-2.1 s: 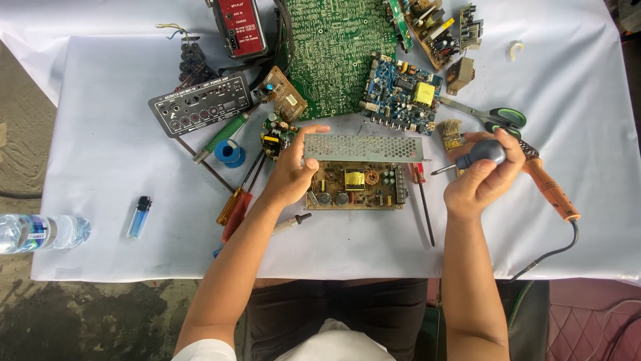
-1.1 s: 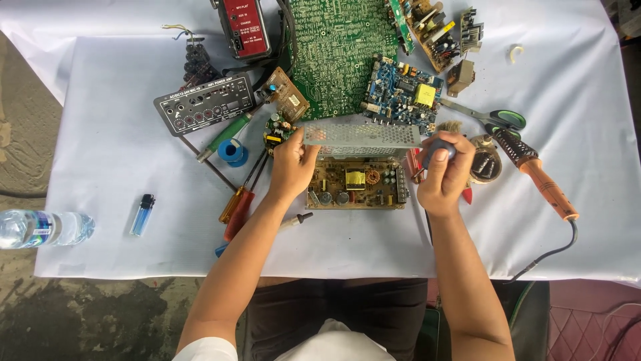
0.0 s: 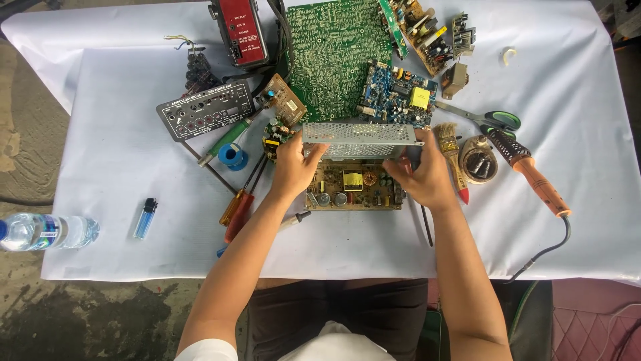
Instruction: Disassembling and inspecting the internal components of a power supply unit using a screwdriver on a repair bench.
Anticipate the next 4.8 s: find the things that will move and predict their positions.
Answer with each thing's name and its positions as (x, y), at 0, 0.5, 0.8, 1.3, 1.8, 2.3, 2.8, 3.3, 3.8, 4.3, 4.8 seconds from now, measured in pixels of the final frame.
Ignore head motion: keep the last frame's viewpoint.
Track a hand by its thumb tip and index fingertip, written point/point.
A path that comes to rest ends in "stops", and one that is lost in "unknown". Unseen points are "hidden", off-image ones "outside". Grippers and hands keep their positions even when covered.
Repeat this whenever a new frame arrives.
stubby gray-blue screwdriver: (413, 156) (411, 153) (418, 151) (433, 148) (432, 146) (432, 147) (430, 147) (433, 147) (435, 146) (452, 163) (395, 164)
amber-handled screwdriver: (232, 208) (232, 208) (232, 208) (232, 208) (232, 208) (234, 209) (235, 201) (190, 207) (251, 146) (262, 147) (275, 153)
left hand: (324, 143)/(316, 148) (330, 132)/(317, 118) (329, 142)/(305, 112) (301, 161)/(277, 128) (279, 234)/(272, 220) (245, 213)/(231, 208) (235, 205)/(226, 214) (180, 204)/(172, 207) (231, 144)/(269, 134) (278, 148)/(266, 128) (291, 153)/(285, 133)
right hand: (390, 166)/(407, 138) (392, 166)/(406, 143) (409, 165)/(411, 136) (428, 163)/(427, 133) (429, 161)/(430, 131) (428, 161)/(429, 132) (426, 162)/(427, 134) (429, 162)/(431, 133) (431, 160)/(432, 131) (451, 154)/(450, 142) (394, 169)/(392, 151)

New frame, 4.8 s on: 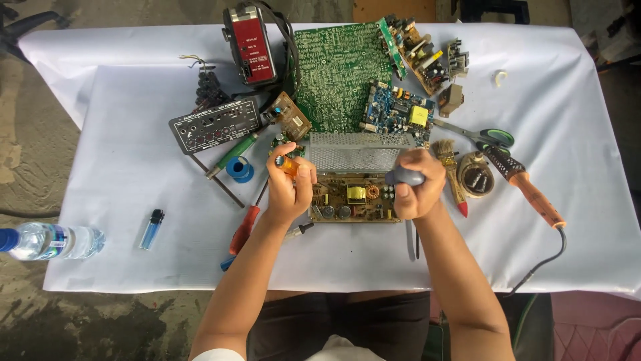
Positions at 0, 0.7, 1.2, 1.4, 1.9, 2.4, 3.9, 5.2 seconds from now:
stubby gray-blue screwdriver: (403, 178) (405, 171) (386, 173) (351, 178) (342, 178) (341, 182) (412, 161) (347, 180)
amber-handled screwdriver: (288, 166) (277, 167) (284, 164) (288, 163) (290, 164) (299, 164) (301, 173) (295, 168)
left hand: (302, 167)/(297, 147) (282, 173)/(286, 146) (292, 168)/(293, 144) (298, 167)/(298, 144) (303, 168)/(301, 145) (304, 167)/(305, 143) (308, 177)/(310, 152) (304, 174)/(306, 148)
right hand: (401, 182)/(399, 165) (407, 182)/(423, 167) (381, 180)/(391, 162) (344, 183)/(345, 161) (342, 185)/(337, 170) (340, 189)/(336, 175) (413, 163)/(419, 146) (342, 186)/(341, 168)

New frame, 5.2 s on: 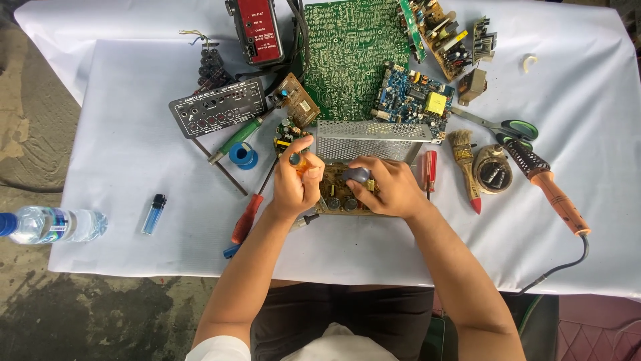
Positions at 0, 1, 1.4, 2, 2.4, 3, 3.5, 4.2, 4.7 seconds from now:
stubby gray-blue screwdriver: (356, 175) (358, 171) (351, 174) (389, 168) (410, 187) (432, 183) (427, 180) (426, 176) (398, 177)
amber-handled screwdriver: (299, 162) (297, 160) (290, 156) (283, 158) (257, 137) (292, 137) (293, 133) (286, 130) (273, 174)
left hand: (309, 168)/(313, 139) (308, 163)/(307, 133) (302, 160)/(299, 131) (295, 160)/(288, 132) (263, 143)/(260, 115) (302, 134)/(300, 142) (303, 133)/(298, 135) (295, 129)/(295, 132) (276, 180)/(280, 161)
right hand: (350, 181)/(349, 162) (352, 182)/(352, 161) (348, 182)/(346, 164) (381, 174)/(382, 155) (406, 184)/(392, 182) (423, 175)/(410, 180) (423, 172)/(406, 172) (421, 172)/(405, 170) (394, 176)/(383, 167)

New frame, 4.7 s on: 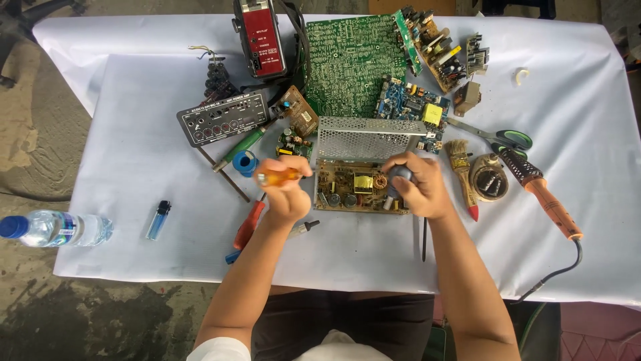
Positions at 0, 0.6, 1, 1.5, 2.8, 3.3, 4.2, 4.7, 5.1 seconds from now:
stubby gray-blue screwdriver: (398, 182) (360, 174) (352, 176) (349, 177) (368, 170) (460, 197) (443, 204) stops
amber-handled screwdriver: (278, 178) (299, 169) (305, 169) (314, 169) (309, 168) (305, 169) (308, 169) stops
left hand: (281, 183)/(285, 166) (311, 170)/(307, 154) (317, 170)/(314, 150) (328, 167)/(327, 154) (318, 166)/(320, 152) (316, 167)/(316, 151) (319, 169)/(322, 153) stops
right hand: (394, 181)/(383, 172) (356, 181)/(354, 164) (349, 182)/(346, 164) (344, 184)/(342, 169) (362, 178)/(361, 160) (451, 201)/(465, 190) (432, 212)/(443, 202) (416, 178)/(433, 179) (415, 176)/(434, 175)

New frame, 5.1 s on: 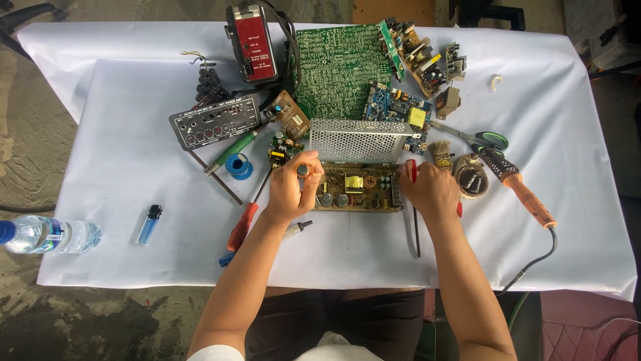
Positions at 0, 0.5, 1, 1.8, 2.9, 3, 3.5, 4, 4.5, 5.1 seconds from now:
amber-handled screwdriver: (306, 171) (298, 169) (293, 168) (294, 169) (290, 164) (291, 162) (298, 163) (292, 168) (302, 165) (305, 166)
long screwdriver with translucent red handle: (411, 171) (462, 161) (432, 171) (459, 182) (396, 176) (395, 177) (399, 175) (383, 181) stops
left hand: (314, 170)/(317, 155) (305, 172)/(307, 155) (302, 172)/(301, 156) (304, 172)/(302, 151) (301, 166)/(298, 146) (302, 165)/(299, 145) (308, 166)/(304, 148) (303, 167)/(294, 140) (312, 165)/(308, 142) (317, 167)/(311, 143)
right hand: (403, 176)/(421, 175) (455, 161)/(454, 170) (452, 155)/(404, 170) (420, 186)/(429, 174) (369, 177)/(376, 172) (368, 176)/(376, 171) (371, 174)/(377, 171) (357, 183)/(362, 175) (359, 181)/(363, 171) (360, 181)/(367, 168)

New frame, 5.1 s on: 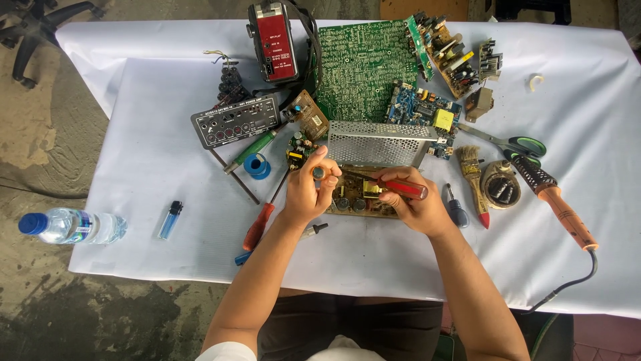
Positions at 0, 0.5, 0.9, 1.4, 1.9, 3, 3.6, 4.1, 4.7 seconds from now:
amber-handled screwdriver: (320, 173) (319, 175) (324, 174) (322, 174) (322, 175) (315, 182) (321, 179) (325, 181) (309, 188)
long screwdriver with translucent red handle: (405, 189) (408, 188) (420, 186) (403, 198) (401, 201) (415, 193) (407, 194) (395, 201) (417, 193)
left hand: (333, 174)/(327, 150) (330, 176)/(324, 149) (331, 176)/(324, 148) (330, 176)/(323, 148) (333, 175)/(325, 147) (328, 185)/(324, 156) (330, 182)/(328, 154) (334, 181)/(331, 156) (321, 193)/(311, 163)
right hand: (378, 190)/(385, 176) (382, 193)/(389, 177) (394, 192)/(398, 179) (376, 204)/(381, 188) (374, 208)/(379, 191) (387, 201)/(390, 187) (382, 200)/(384, 188) (369, 207)/(372, 191) (393, 196)/(395, 186)

